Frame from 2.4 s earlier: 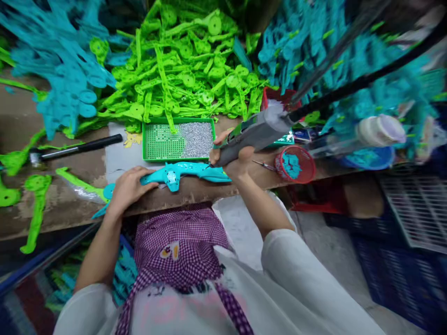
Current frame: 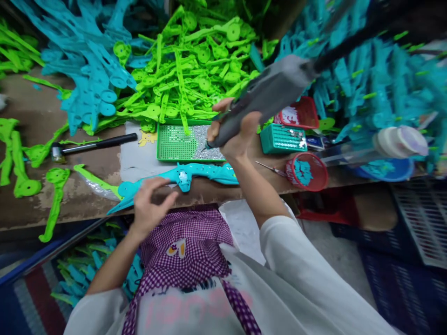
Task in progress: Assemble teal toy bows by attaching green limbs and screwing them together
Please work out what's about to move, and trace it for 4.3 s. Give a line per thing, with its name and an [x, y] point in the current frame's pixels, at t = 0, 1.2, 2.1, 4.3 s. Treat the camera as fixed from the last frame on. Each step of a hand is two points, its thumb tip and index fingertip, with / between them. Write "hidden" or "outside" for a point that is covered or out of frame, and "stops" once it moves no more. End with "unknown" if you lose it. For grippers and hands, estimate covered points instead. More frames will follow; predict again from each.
gray electric screwdriver: [260, 100] [337, 177] [245, 108] [69, 135]
left hand: [179, 188]/[174, 174] [254, 177]/[251, 184] [230, 160]/[207, 137] [149, 192]/[126, 180]
right hand: [256, 114]/[218, 110] [297, 174]/[261, 162] [240, 144]/[233, 119] [302, 104]/[301, 99]

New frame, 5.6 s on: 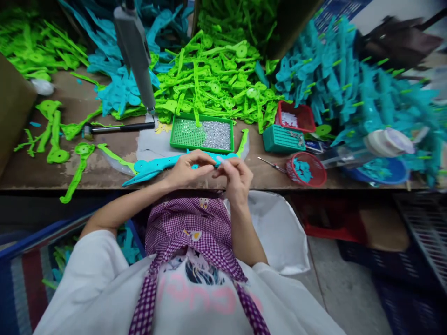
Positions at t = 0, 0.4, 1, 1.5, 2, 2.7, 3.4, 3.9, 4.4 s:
teal toy bow with green limbs: [175, 164] [194, 160] [193, 160] [185, 164] [186, 160] [190, 167] [194, 164] [198, 159] [198, 159]
small black-handled hammer: [117, 128] [117, 128] [117, 128] [117, 128] [117, 128] [117, 128] [121, 127] [109, 138] [120, 214]
left hand: [210, 167]/[212, 165] [186, 165]/[187, 154] [182, 165]/[185, 153] [166, 170]/[170, 162] [165, 163]/[163, 161] [175, 176]/[183, 160] [124, 130]/[126, 121] [103, 139]/[114, 135] [118, 199]/[122, 188]
right hand: [228, 161]/[225, 168] [230, 146]/[231, 152] [215, 155]/[216, 160] [258, 150]/[263, 149] [255, 153]/[263, 155] [286, 179]/[286, 176] [217, 176]/[212, 166] [184, 175]/[178, 180] [175, 174]/[158, 191]

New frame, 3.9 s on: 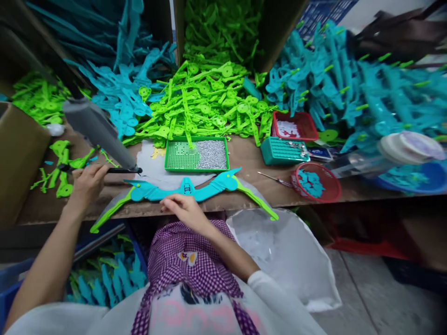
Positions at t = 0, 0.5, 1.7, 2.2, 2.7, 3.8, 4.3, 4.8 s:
teal toy bow with green limbs: [186, 189] [186, 189] [194, 201] [194, 199] [188, 195] [185, 172] [184, 172] [181, 173]
small black-handled hammer: [108, 171] [114, 251] [246, 207] [301, 173] [269, 181] stops
left hand: [102, 173]/[112, 168] [113, 234]/[115, 225] [180, 215]/[179, 199] [179, 208]/[182, 195] [171, 203]/[172, 193] [220, 177]/[219, 163] [222, 175]/[218, 164] [219, 177]/[217, 167]
right hand: [171, 210]/[167, 213] [161, 211]/[148, 227] [241, 206]/[242, 192] [288, 168]/[285, 161] [267, 165]/[263, 166] unknown

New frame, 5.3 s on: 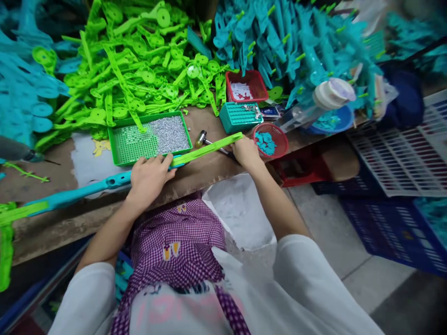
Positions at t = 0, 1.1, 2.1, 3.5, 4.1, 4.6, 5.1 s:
teal toy bow with green limbs: [117, 180] [121, 180] [126, 180] [126, 197] [127, 198] [151, 188] [144, 190]
small black-handled hammer: [223, 151] [196, 140] [196, 140] [196, 140] [229, 153] [222, 179] [220, 149]
left hand: [172, 169]/[169, 159] [174, 164]/[176, 158] [176, 165]/[178, 156] [176, 176]/[178, 163] [119, 213]/[127, 194] [147, 203]/[157, 189] [138, 204]/[147, 193]
right hand: [237, 144]/[234, 144] [195, 148]/[201, 156] [186, 156]/[196, 161] [217, 124]/[213, 120] [227, 155]/[226, 154] [221, 178]/[217, 164] [208, 157]/[208, 147]

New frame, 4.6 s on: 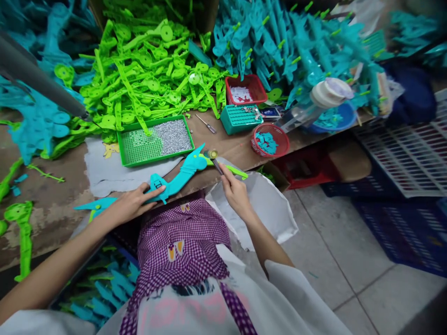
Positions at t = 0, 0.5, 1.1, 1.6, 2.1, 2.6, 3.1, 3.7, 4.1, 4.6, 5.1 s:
teal toy bow with green limbs: [157, 188] [151, 190] [152, 196] [151, 205] [152, 205] [151, 212] [151, 210] [149, 208] [158, 207] stops
small black-handled hammer: [224, 177] [221, 149] [231, 152] [231, 152] [231, 152] [231, 152] [231, 152] [226, 153] stops
thin metal pick tool: [205, 123] [205, 123] [205, 123] [205, 123] [205, 123] [205, 123] [205, 123] [209, 151] [213, 181] [205, 177] [208, 175]
left hand: [153, 201]/[163, 189] [145, 203]/[154, 193] [195, 153]/[192, 159] [187, 169]/[191, 163] [186, 175]/[190, 170] [189, 185]/[194, 166] [196, 183]/[200, 174] [197, 197]/[196, 171] [199, 199]/[198, 175] stops
right hand: [223, 176]/[219, 163] [210, 157]/[210, 147] [206, 167]/[209, 163] [203, 182]/[196, 166] [205, 165]/[201, 163] [198, 175]/[189, 160] [203, 155]/[197, 152] [226, 145]/[221, 146] [217, 176]/[213, 183] [214, 174]/[207, 175] [210, 177]/[202, 177]

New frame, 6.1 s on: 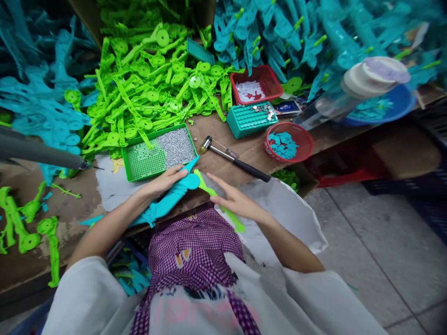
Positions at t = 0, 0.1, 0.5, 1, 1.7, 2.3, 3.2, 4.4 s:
teal toy bow with green limbs: [150, 214] [151, 216] [152, 215] [152, 209] [152, 203] [158, 206] [156, 208] [172, 191]
small black-handled hammer: [235, 161] [235, 161] [235, 161] [235, 161] [233, 159] [229, 197] [260, 196] [232, 199]
left hand: [190, 172]/[192, 171] [191, 175]/[194, 173] [191, 183]/[193, 170] [190, 190]/[190, 164] [149, 215]/[152, 196] [151, 221]/[158, 204] [153, 224]/[159, 205] [169, 203]/[175, 186]
right hand: [211, 197]/[205, 173] [215, 194]/[202, 174] [215, 183]/[206, 171] [212, 179]/[209, 167] [229, 159]/[231, 156] [231, 205]/[224, 189] [251, 207]/[250, 187] [231, 202]/[233, 181]

